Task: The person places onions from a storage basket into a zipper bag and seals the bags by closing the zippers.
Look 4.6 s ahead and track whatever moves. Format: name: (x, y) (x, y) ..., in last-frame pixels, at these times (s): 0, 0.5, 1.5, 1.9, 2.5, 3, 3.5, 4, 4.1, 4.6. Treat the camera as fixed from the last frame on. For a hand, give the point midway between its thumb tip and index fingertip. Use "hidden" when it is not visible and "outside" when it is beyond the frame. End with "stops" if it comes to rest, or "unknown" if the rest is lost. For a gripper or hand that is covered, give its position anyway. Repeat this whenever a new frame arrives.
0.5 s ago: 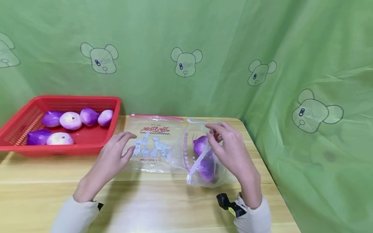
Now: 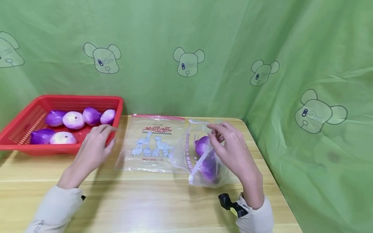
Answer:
purple and white onion: (63, 139) (63, 139) (70, 137) (75, 132) (84, 123) (101, 118) (134, 132) (152, 137) (156, 138) (174, 153)
left hand: (126, 134) (101, 129) (77, 135) unknown
right hand: (218, 130) (217, 131) (215, 131) (215, 131) (212, 132) (213, 132) (213, 132) (211, 133) (211, 133) (207, 135)

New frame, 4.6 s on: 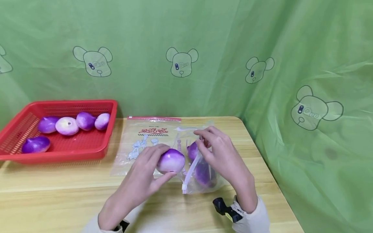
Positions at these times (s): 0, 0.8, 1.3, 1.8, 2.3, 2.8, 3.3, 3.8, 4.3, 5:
clear zipper bag with white slider: (197, 160) (194, 161) (195, 158) (205, 152) (220, 152) (205, 147) (198, 150) (194, 153) stops
purple and white onion: (171, 162) (179, 166) (182, 163) (205, 149) hidden hidden hidden hidden hidden hidden
left hand: (182, 160) (188, 165) (179, 176) (200, 155) (196, 156) (189, 149) (175, 139) (155, 128) (137, 127) (118, 122)
right hand: (204, 137) (203, 139) (211, 135) (231, 137) (260, 126) (237, 124) (220, 122) (209, 125) (207, 127) (206, 128)

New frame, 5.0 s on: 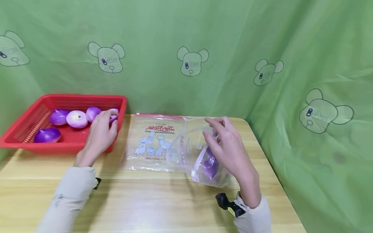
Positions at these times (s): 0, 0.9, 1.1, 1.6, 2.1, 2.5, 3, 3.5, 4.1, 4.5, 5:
clear zipper bag with white slider: (201, 152) (209, 151) (209, 151) (208, 152) (208, 151) (206, 152) (204, 153) stops
purple and white onion: (114, 115) (113, 117) (113, 117) (108, 128) (102, 131) (103, 129) (106, 124) (114, 121) (140, 126) (161, 136) (185, 148)
left hand: (127, 117) (124, 120) (123, 120) (122, 130) (115, 130) (115, 127) (118, 123) (128, 119) (154, 125) (172, 136) (193, 151)

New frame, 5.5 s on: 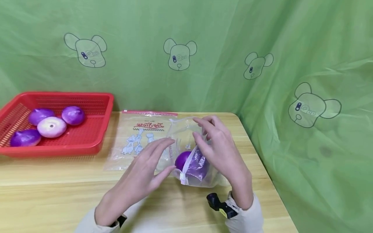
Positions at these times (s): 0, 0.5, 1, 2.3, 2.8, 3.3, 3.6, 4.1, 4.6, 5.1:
clear zipper bag with white slider: (193, 154) (194, 153) (192, 153) (186, 154) (185, 155) (186, 154) (187, 154) (188, 155) stops
purple and white onion: (73, 116) (73, 116) (73, 116) (73, 116) (73, 116) (74, 115) (81, 119) (88, 124) stops
left hand: (184, 153) (179, 152) (162, 140) (110, 124) (96, 119) (89, 117) (92, 118) (101, 124) (102, 117) (105, 122)

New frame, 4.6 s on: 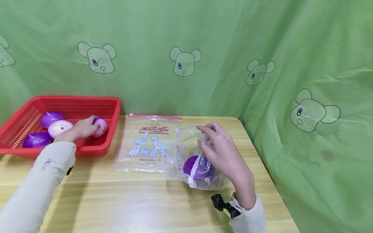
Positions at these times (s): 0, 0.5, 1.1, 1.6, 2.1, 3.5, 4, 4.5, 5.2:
clear zipper bag with white slider: (195, 159) (196, 159) (196, 159) (195, 159) (194, 158) (190, 166) (196, 172) (198, 176) (214, 153)
purple and white onion: (194, 166) (195, 167) (194, 167) (194, 166) (194, 167) (190, 178) (199, 185) (202, 188) hidden
purple and white onion: (98, 127) (99, 128) (96, 117) (120, 127) (144, 135) (178, 159) (193, 165) (194, 167) hidden
left hand: (110, 120) (112, 125) (107, 111) (129, 124) (155, 133) (181, 149) (184, 154) (185, 157) (181, 142)
right hand: (207, 133) (208, 133) (208, 133) (207, 133) (207, 134) (202, 138) (209, 143) (211, 192) (261, 151)

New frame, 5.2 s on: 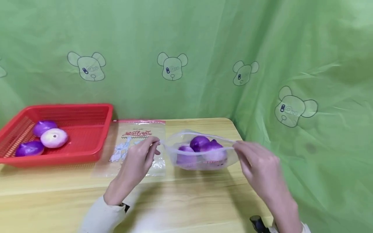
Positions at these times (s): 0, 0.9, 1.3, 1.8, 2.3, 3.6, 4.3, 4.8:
clear zipper bag with white slider: (199, 151) (161, 143) (157, 149) (152, 154) (147, 156) (148, 158) (146, 159) (154, 164)
left hand: (169, 143) (129, 124) (155, 132) (168, 142) (167, 146) (156, 143) (153, 140) (143, 136)
right hand: (243, 147) (211, 117) (184, 129) (167, 138) (172, 149) (184, 142) (187, 140) (202, 132)

